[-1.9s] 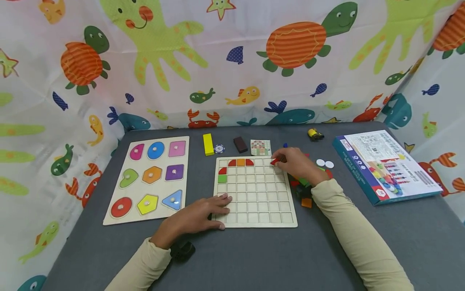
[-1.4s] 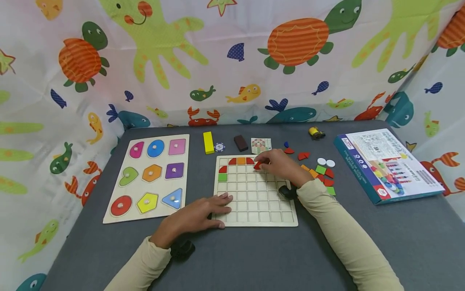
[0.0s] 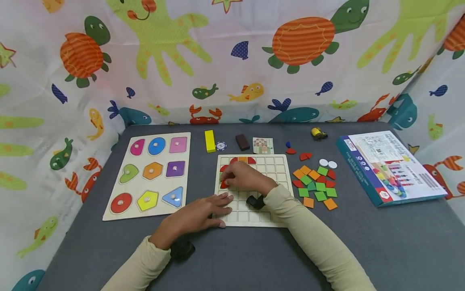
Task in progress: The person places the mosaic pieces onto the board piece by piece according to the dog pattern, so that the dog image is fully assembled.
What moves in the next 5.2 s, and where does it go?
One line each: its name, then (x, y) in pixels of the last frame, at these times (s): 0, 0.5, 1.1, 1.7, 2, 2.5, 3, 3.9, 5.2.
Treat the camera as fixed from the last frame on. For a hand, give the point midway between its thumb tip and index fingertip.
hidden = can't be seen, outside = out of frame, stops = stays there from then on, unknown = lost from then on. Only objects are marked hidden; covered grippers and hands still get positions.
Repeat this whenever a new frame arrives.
round white eye tile: (323, 162) (323, 162) (323, 162) (323, 162) (323, 162) (323, 162) (322, 162) (319, 162) (294, 159)
right hand: (226, 180) (224, 182) (224, 182) (239, 172) (253, 168) (287, 162) (311, 160) (316, 162) (291, 158)

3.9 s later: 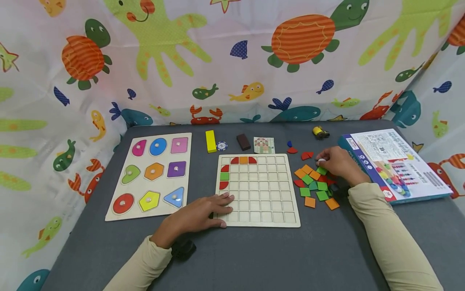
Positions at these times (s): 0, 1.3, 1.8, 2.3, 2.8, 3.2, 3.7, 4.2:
round white eye tile: (320, 161) (295, 159) (282, 158) (272, 154) (258, 158) (246, 161) (235, 168) (233, 168)
right hand: (317, 161) (292, 158) (280, 157) (271, 154) (259, 156) (247, 160) (235, 164) (234, 165)

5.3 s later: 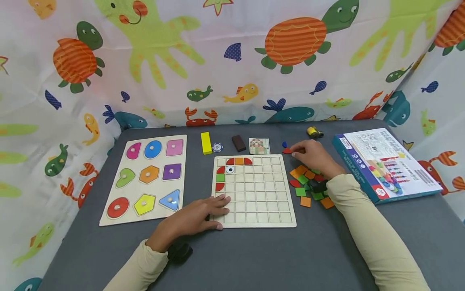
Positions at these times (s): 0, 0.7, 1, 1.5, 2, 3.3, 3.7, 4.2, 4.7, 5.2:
red triangle tile: hidden (304, 155) (303, 155) (301, 153) (300, 152) (271, 156) (256, 159) (241, 167) (238, 170) (238, 170)
right hand: (292, 152) (303, 155) (302, 150) (303, 150) (298, 150) (271, 155) (256, 158) (243, 166) (239, 169) (239, 169)

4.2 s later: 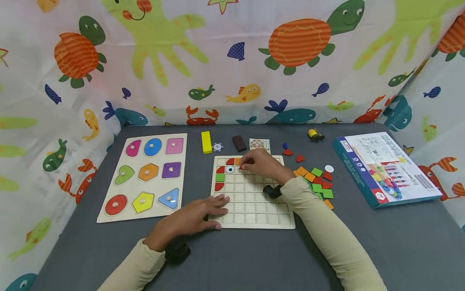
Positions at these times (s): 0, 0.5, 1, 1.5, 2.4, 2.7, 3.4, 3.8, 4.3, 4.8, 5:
round white eye tile: (329, 168) (329, 168) (329, 168) (329, 168) (329, 168) (329, 168) (326, 164) (320, 162) (290, 160) (258, 167) (251, 169)
right hand: (243, 166) (239, 170) (239, 169) (259, 159) (315, 160) (324, 166) (326, 163) (319, 160) (290, 159) (259, 165) (252, 166)

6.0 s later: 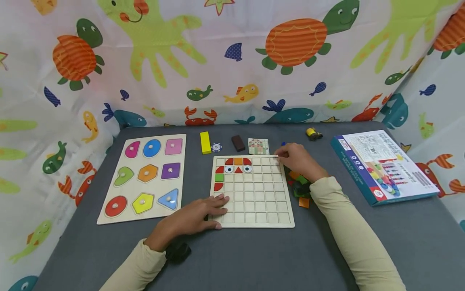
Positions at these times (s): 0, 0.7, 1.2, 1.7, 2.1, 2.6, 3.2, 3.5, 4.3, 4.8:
red quarter-circle tile: (298, 157) (297, 157) (296, 158) (276, 159) (258, 163) (241, 169) (228, 178) stops
right hand: (277, 156) (297, 156) (296, 159) (278, 158) (260, 162) (244, 167) (229, 175) (229, 176) (233, 172) (229, 177)

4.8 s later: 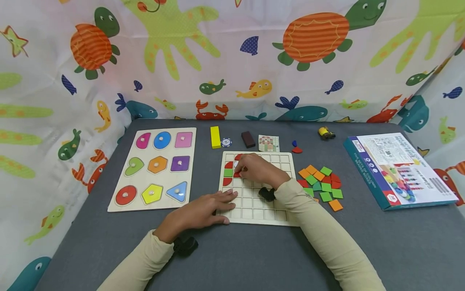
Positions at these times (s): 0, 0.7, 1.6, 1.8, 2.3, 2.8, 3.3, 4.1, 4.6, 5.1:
red quarter-circle tile: (296, 150) (296, 150) (296, 150) (296, 149) (298, 152) (292, 152) (270, 161) (240, 180) stops
right hand: (239, 173) (244, 167) (294, 150) (299, 149) (298, 154) (292, 154) (270, 162) (240, 177) (237, 178) (238, 182)

